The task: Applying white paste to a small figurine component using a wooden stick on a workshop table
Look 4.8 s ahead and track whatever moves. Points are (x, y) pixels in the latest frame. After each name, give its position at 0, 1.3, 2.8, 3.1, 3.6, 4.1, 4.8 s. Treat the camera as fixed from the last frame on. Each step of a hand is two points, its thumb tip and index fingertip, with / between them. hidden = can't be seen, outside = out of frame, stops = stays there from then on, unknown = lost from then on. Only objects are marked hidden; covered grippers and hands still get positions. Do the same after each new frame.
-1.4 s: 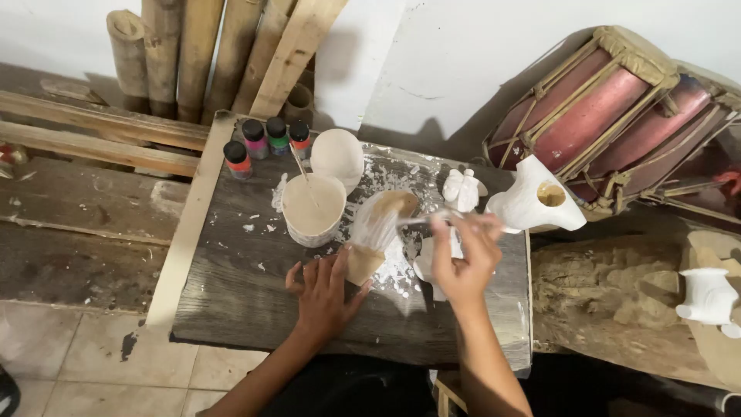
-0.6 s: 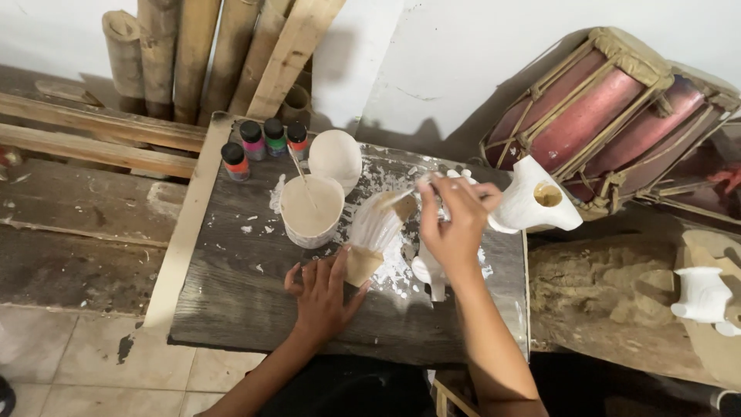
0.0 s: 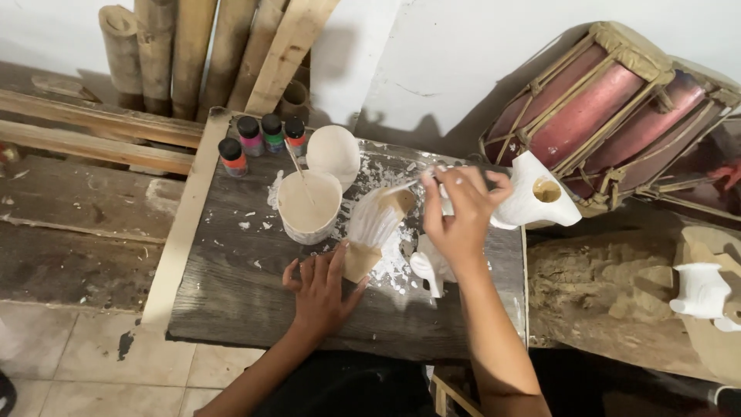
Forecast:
thin paste-covered brush stick: (410, 183) hidden (400, 239) (417, 247) (421, 250) (423, 250) (416, 250)
partly white-coated wooden figurine piece: (373, 231) (366, 245) (370, 231) stops
right hand: (427, 176)/(428, 174) (311, 208)/(303, 205) (424, 233)/(423, 228) (449, 244)/(450, 239) (457, 249)/(456, 244) (460, 250)/(460, 245) (440, 249)/(441, 243)

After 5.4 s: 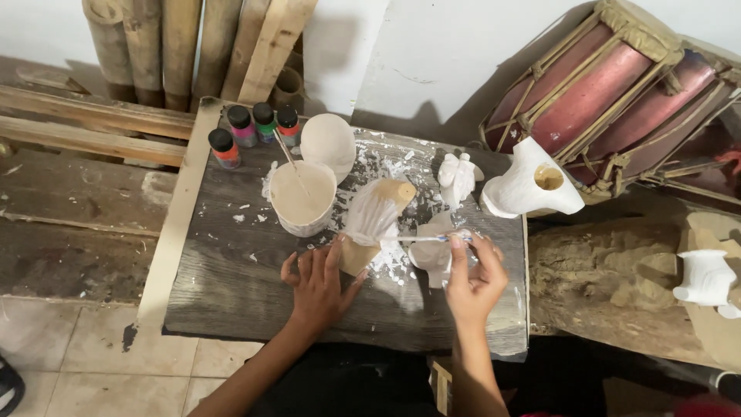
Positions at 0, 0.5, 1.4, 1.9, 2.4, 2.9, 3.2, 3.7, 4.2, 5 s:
thin paste-covered brush stick: (421, 239) (424, 245) (426, 232) (408, 227) (412, 225) (423, 210) (436, 214) (386, 201) (322, 184) (436, 210)
right hand: (455, 241)/(460, 233) (456, 248)/(456, 242) (460, 233)/(459, 228) (436, 228)/(437, 223) (444, 228)/(439, 223) (458, 225)/(460, 220) (470, 224)/(470, 218) (302, 191)/(298, 184) (344, 170)/(336, 169) (471, 221)/(470, 217)

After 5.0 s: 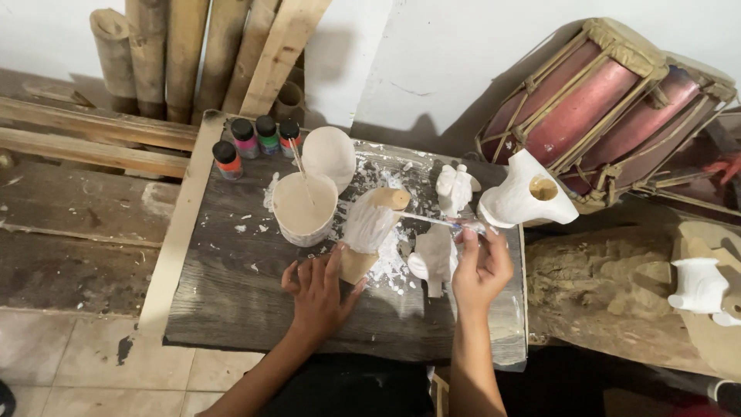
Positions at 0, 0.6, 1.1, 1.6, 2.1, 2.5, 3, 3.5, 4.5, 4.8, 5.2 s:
thin paste-covered brush stick: (435, 220) (414, 250) (421, 228) (404, 256) (395, 241) (419, 211) (389, 253) (403, 234) (406, 241) (393, 266) (426, 239)
right hand: (470, 231)/(468, 227) (435, 261)/(430, 264) (446, 247)/(440, 249) (427, 264)/(417, 262) (415, 270)/(409, 265) (439, 215)/(438, 215) (412, 264)/(411, 265) (427, 245)/(418, 252) (419, 267)/(418, 258) (411, 280)/(403, 275) (449, 259)/(447, 259)

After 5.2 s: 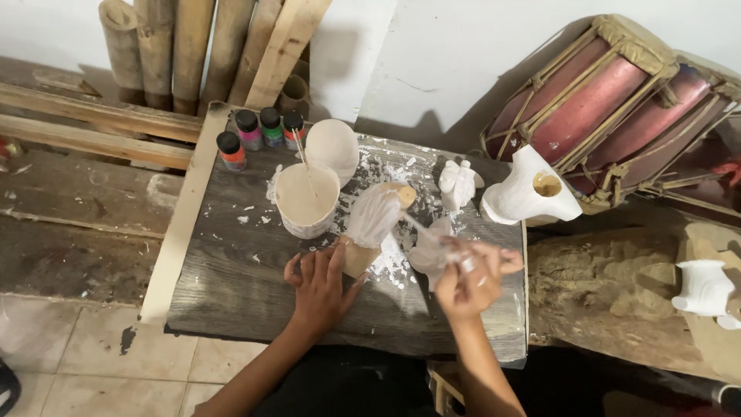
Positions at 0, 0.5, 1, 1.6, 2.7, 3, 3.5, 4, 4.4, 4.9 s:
thin paste-covered brush stick: (426, 232) (430, 221) (407, 253) (416, 249) (423, 245) (433, 255) (411, 247) (423, 261) (428, 236) (396, 246)
left hand: (366, 275)/(342, 242) (363, 273)/(338, 241) (362, 273)/(337, 242) (364, 271)/(338, 238) (366, 276)/(343, 244) (364, 274)/(352, 262) (363, 275)/(357, 258) (365, 273)/(352, 258) (368, 279)/(352, 253) (367, 277)/(351, 251)
right hand: (448, 252)/(447, 252) (456, 224)/(454, 227) (440, 264)/(438, 267) (444, 252)/(442, 253) (455, 248)/(454, 247) (464, 263)/(463, 259) (426, 250)/(421, 248) (452, 264)/(445, 259) (447, 239)/(446, 238) (414, 249)/(410, 254)

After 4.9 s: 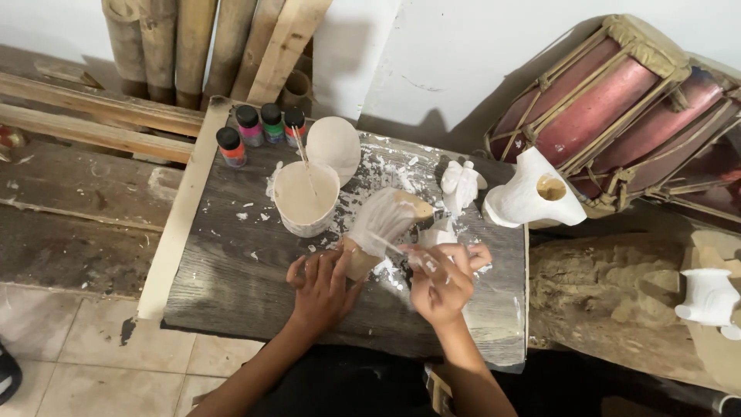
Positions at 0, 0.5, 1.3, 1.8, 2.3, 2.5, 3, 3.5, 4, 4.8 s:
thin paste-covered brush stick: (395, 248) (416, 224) (430, 215) (397, 199) (359, 181) (342, 173) (442, 212) (429, 217) (410, 251) (400, 247)
partly white-coated wooden figurine piece: (379, 228) (375, 227) (370, 223) (359, 242) (354, 237) (358, 214) (366, 217) (369, 218) stops
left hand: (365, 278)/(349, 251) (363, 275)/(346, 246) (359, 271)/(338, 242) (360, 272)/(331, 243) (357, 275)/(335, 246) (356, 273)/(342, 249) (354, 278)/(357, 255) stops
right hand: (413, 252)/(409, 257) (446, 247)/(447, 261) (458, 240)/(457, 242) (305, 192)/(306, 189) (304, 188)/(299, 182) (373, 166)/(375, 157) (491, 217)/(491, 214) (459, 215)/(461, 210) (439, 265)/(434, 266) (437, 255)/(429, 255)

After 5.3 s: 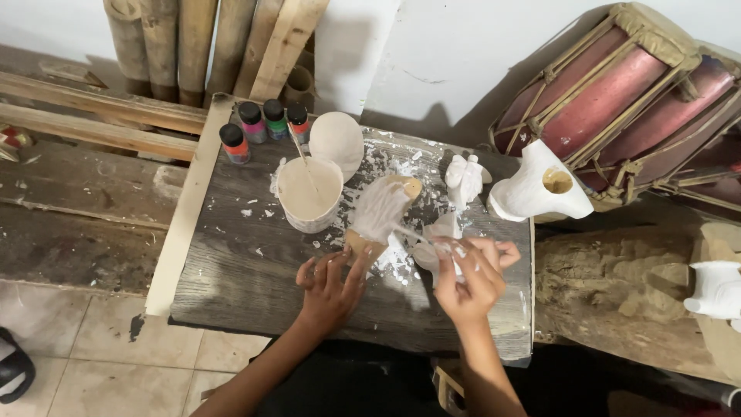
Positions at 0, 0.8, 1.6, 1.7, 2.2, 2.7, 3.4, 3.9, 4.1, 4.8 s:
thin paste-covered brush stick: (421, 237) (425, 230) (468, 230) (471, 230) (473, 244) (469, 245) (464, 246) (452, 240) (453, 235) (439, 227)
left hand: (359, 272)/(368, 250) (357, 272)/(366, 248) (347, 252)/(354, 239) (352, 260)/(361, 243) (355, 275)/(365, 256) (371, 268)/(347, 239) (373, 269)/(345, 231) (362, 262)/(334, 226) (376, 273)/(342, 240) (385, 276)/(352, 252)
right hand: (443, 245)/(440, 246) (451, 234)/(452, 233) (505, 249)/(506, 247) (513, 252)/(514, 248) (510, 264)/(516, 259) (505, 262)/(513, 258) (501, 262)/(508, 256) (483, 253)/(486, 246) (484, 246)/(486, 243) (455, 231)/(456, 230)

